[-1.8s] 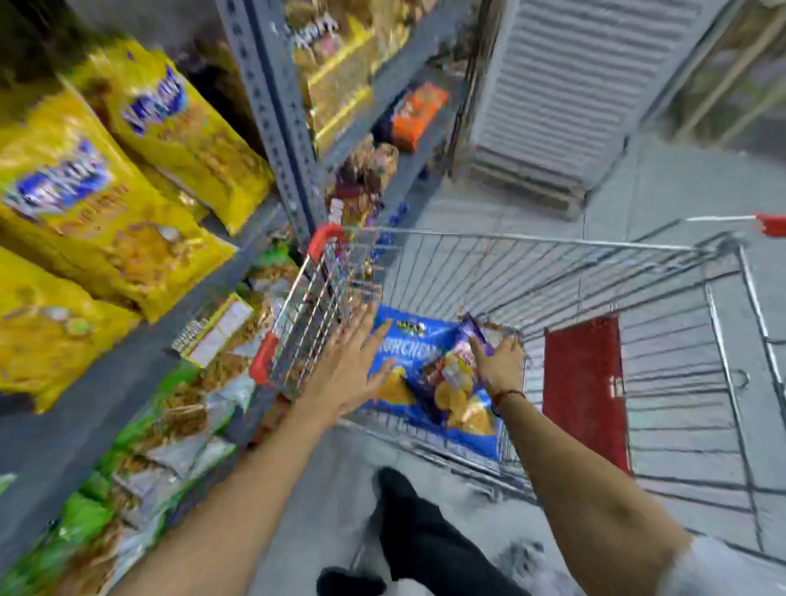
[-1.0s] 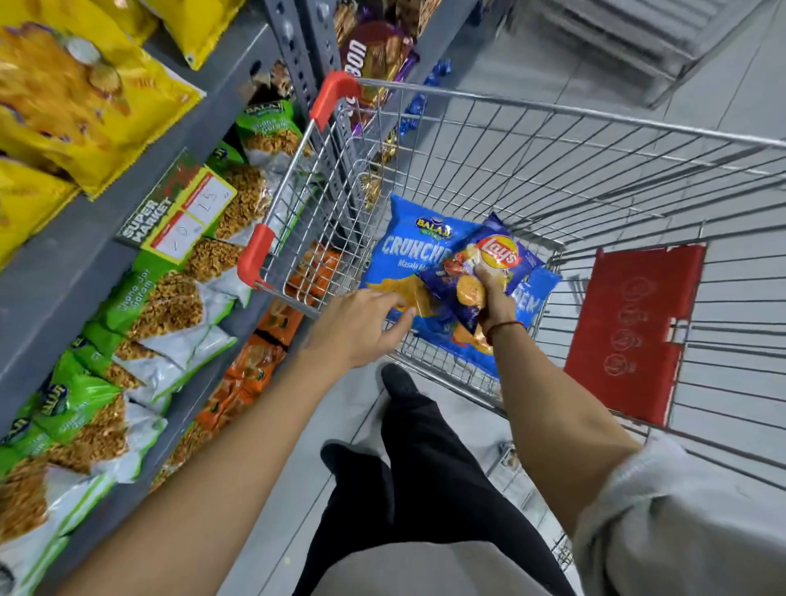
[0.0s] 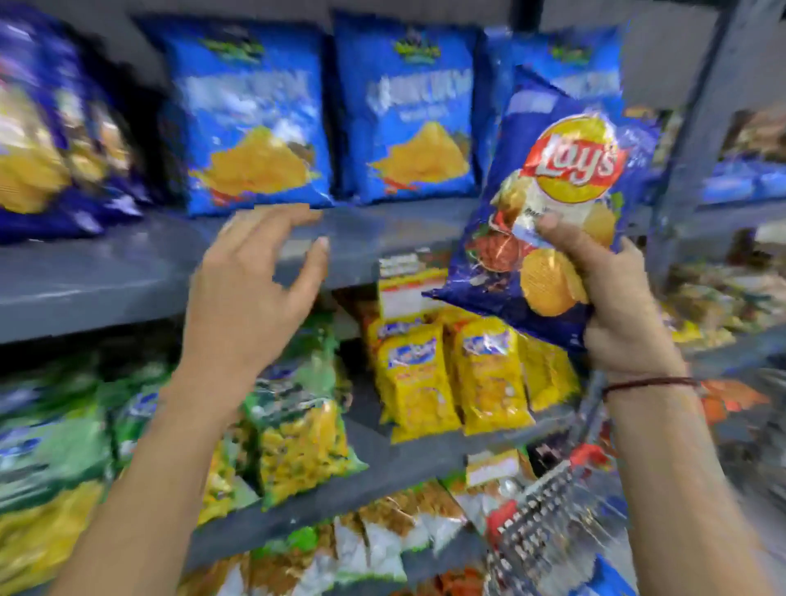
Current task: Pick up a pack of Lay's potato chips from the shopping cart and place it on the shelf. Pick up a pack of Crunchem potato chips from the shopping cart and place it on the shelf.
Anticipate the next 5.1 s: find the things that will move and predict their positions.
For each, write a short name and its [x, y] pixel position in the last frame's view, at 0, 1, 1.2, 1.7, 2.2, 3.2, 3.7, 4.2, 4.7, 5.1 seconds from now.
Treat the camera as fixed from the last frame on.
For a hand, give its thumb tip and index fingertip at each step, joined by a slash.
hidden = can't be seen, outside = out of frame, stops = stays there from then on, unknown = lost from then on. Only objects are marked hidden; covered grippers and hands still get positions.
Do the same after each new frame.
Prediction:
dark blue Lay's chips bag: [549, 211] [81, 163] [73, 159] hidden hidden hidden hidden hidden [55, 166] [55, 166]
blue Balaji Crunchem chips bag: [604, 580] [604, 580] [604, 580] [604, 580] [604, 580] outside [696, 552] [688, 279] [482, 99] [434, 138]
left hand: [322, 242]/[315, 219] [37, 303]/[3, 285] [33, 307]/[7, 285] [398, 401]/[389, 373] [597, 588]/[586, 558] outside [681, 529]/[644, 519] [646, 296]/[625, 280] [471, 103]/[439, 101] [432, 121]/[383, 138]
right hand: [535, 227]/[538, 212] outside/[72, 153] [24, 138]/[124, 146] [512, 329]/[519, 328] outside outside outside/[723, 588] [720, 329]/[733, 293] [515, 131]/[533, 103] [459, 150]/[477, 134]

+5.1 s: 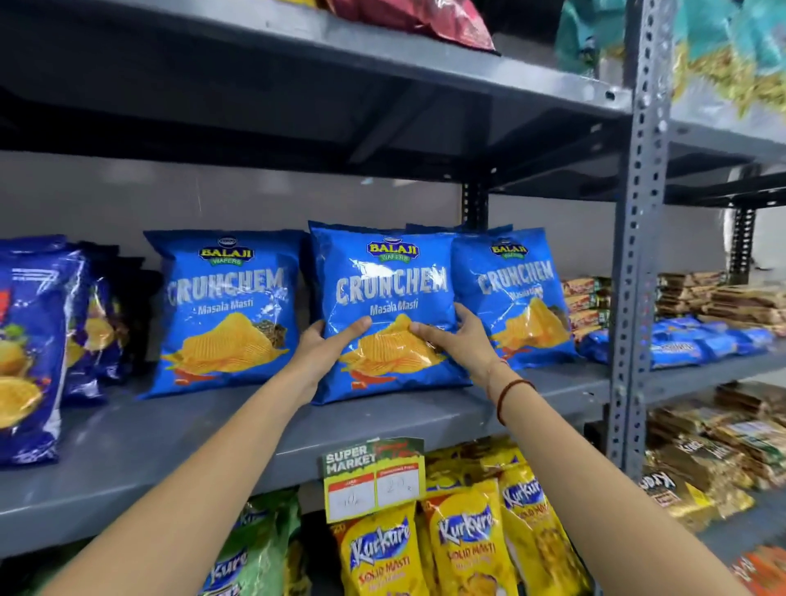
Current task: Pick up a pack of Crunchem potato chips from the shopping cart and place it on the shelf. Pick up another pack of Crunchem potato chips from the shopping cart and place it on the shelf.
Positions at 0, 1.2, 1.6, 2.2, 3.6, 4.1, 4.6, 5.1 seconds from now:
blue Balaji Crunchem chips bag: hidden outside outside outside [333, 262] [182, 286] [219, 323] [203, 325]
left hand: [375, 315]/[343, 315] outside outside outside [285, 375]/[275, 323] [166, 359]/[138, 323] [185, 383]/[158, 357] outside
right hand: [409, 328]/[428, 309] outside outside outside [337, 299]/[390, 274] [173, 296]/[236, 274] [221, 328]/[297, 304] outside/[53, 352]

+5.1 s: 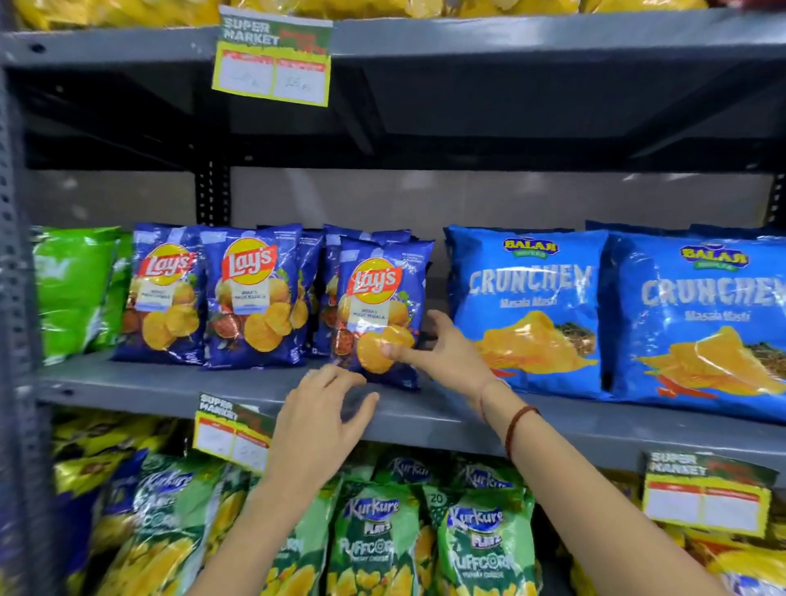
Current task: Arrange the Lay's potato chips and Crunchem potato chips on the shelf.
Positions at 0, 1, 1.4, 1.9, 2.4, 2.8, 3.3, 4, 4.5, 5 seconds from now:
dark blue Lay's chips bag: [377, 312] [351, 298] [355, 302] stops
blue Balaji Crunchem chips bag: [528, 310] [528, 310] [528, 310] [528, 310] [521, 311] [522, 307] [533, 307] [529, 305] [530, 304] [555, 305]
left hand: [375, 396]/[364, 383] [355, 422]/[337, 398] [354, 422]/[337, 395] [380, 383]/[359, 364] [474, 386]/[444, 369] [474, 388]/[451, 377] [506, 319]/[451, 322] [528, 342]/[499, 321] [516, 331]/[470, 310] [637, 340]/[627, 311]
right hand: [381, 347]/[414, 314] [335, 355]/[382, 321] [349, 345]/[396, 320] [535, 287]/[575, 274] [530, 343]/[556, 322] [531, 337]/[542, 315] [542, 333]/[563, 307] [545, 322]/[547, 305] [548, 323]/[579, 305] [748, 311]/outside

